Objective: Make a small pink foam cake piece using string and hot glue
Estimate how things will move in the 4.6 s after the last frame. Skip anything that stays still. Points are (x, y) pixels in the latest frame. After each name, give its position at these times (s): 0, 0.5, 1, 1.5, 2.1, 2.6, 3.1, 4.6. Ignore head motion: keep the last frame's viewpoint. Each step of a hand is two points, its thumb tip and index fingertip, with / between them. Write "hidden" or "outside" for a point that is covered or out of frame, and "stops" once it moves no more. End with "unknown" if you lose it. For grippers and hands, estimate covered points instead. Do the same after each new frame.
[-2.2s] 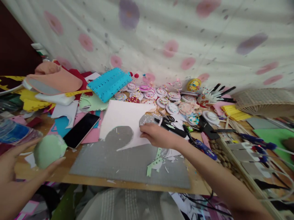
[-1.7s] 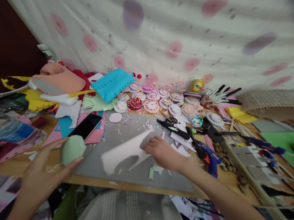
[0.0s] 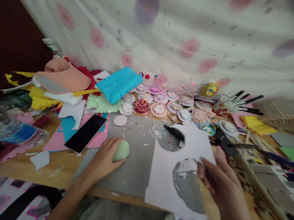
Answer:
white foam sheet with round cutouts: (177, 160) (122, 137) (170, 141) (168, 161) (168, 149) (192, 132) hidden (186, 132)
light green foam disc: (120, 151) (107, 151) (91, 150) (70, 150) (97, 149) (122, 150) (130, 150) (130, 145)
black utility knife: (175, 133) (175, 133) (175, 133) (175, 133) (175, 133) (175, 133) (175, 133) (219, 158)
right hand: (201, 157)/(200, 155) (136, 133)/(141, 131) (181, 139)/(186, 140) (179, 154)/(181, 151) (179, 143)/(182, 141) (219, 137)/(217, 141) unknown

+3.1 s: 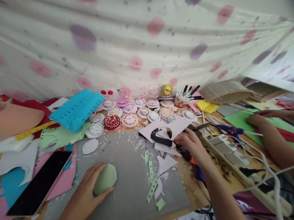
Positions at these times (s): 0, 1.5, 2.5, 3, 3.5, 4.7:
light green foam disc: (105, 179) (102, 174) (103, 170) (103, 166) (103, 166) (105, 164)
black utility knife: (162, 140) (174, 154) (124, 159) (120, 165) (119, 167) (120, 168)
left hand: (107, 183)/(107, 165) (105, 178)/(102, 161) (103, 167)/(109, 156) (111, 175)/(110, 152) (111, 170)/(108, 155) (112, 174)/(111, 151)

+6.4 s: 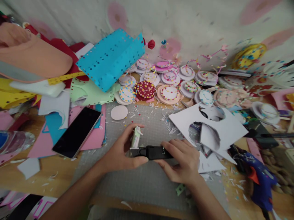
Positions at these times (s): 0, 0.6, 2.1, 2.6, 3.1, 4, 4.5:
light green foam disc: (136, 140) (135, 140) (136, 142) (136, 142) (136, 142) (137, 143) (141, 144)
black utility knife: (154, 153) (154, 152) (155, 150) (155, 152) (155, 152) (171, 139) (179, 136)
left hand: (147, 159)/(144, 128) (146, 154)/(141, 131) (147, 152)/(142, 131) (147, 156)/(144, 134) (146, 155)/(142, 133) (146, 152)/(144, 128) (148, 149)/(148, 128)
right hand: (155, 157)/(160, 147) (154, 156)/(160, 146) (156, 155)/(162, 145) (155, 157)/(161, 147) (155, 157)/(161, 146) (163, 140)/(159, 143) (164, 140)/(164, 137)

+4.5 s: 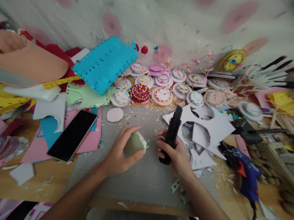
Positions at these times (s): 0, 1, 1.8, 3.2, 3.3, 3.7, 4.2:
light green foam disc: (136, 144) (141, 148) (140, 144) (143, 148) (142, 145) stops
black utility knife: (171, 135) (163, 139) (165, 138) (162, 141) (164, 141) (163, 139) (165, 137)
left hand: (142, 149)/(142, 129) (135, 137)/(135, 133) (122, 129)/(124, 139) (133, 147)/(150, 138) (131, 146)/(148, 135) (132, 146)/(147, 136) (136, 146)/(145, 137)
right hand: (157, 140)/(158, 136) (147, 148)/(151, 146) (148, 146)/(151, 144) (150, 147)/(153, 151) (152, 148)/(155, 152) (149, 143)/(152, 144) (151, 144)/(152, 142)

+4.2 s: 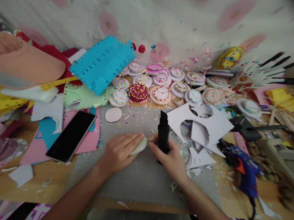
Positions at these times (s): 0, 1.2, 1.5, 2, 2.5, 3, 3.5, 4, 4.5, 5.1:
light green foam disc: (139, 145) (140, 147) (140, 147) (140, 148) (139, 147) (138, 150) (136, 144) (138, 149) (132, 148) (135, 156)
black utility knife: (163, 136) (161, 141) (162, 140) (167, 135) (166, 140) (164, 139) (170, 137) (165, 139) (166, 137) (163, 140)
left hand: (135, 146)/(144, 136) (139, 147)/(145, 139) (138, 148)/(146, 139) (138, 149)/(149, 140) (144, 151)/(150, 145) (142, 151)/(151, 142) (142, 147)/(148, 138) (142, 151)/(151, 141) (138, 145)/(141, 137) (140, 148)/(138, 142)
right hand: (150, 143)/(150, 141) (150, 145)/(148, 146) (151, 144)/(151, 148) (153, 142)/(154, 145) (154, 142)/(155, 145) (149, 144)/(151, 144) (160, 135)/(160, 138) (152, 142)/(153, 145) (151, 141)/(153, 139) (150, 143)/(150, 145)

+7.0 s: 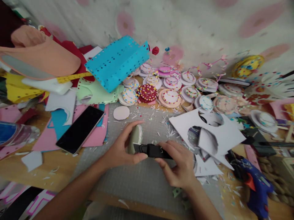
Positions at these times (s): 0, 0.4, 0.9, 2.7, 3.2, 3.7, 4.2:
light green foam disc: (136, 139) (136, 140) (135, 141) (135, 140) (132, 134) (136, 141) (145, 158)
black utility knife: (155, 151) (155, 151) (154, 153) (155, 153) (159, 148) (170, 146) (168, 149)
left hand: (145, 156)/(143, 123) (147, 156)/(144, 127) (146, 157)/(142, 129) (148, 158)/(139, 125) (136, 133)/(136, 119) (123, 127)/(139, 129) (145, 173)/(139, 134)
right hand: (156, 158)/(157, 148) (156, 158)/(157, 147) (155, 159)/(156, 148) (156, 159)/(157, 148) (161, 151)/(158, 152) (163, 146)/(160, 141) (154, 157)/(155, 145)

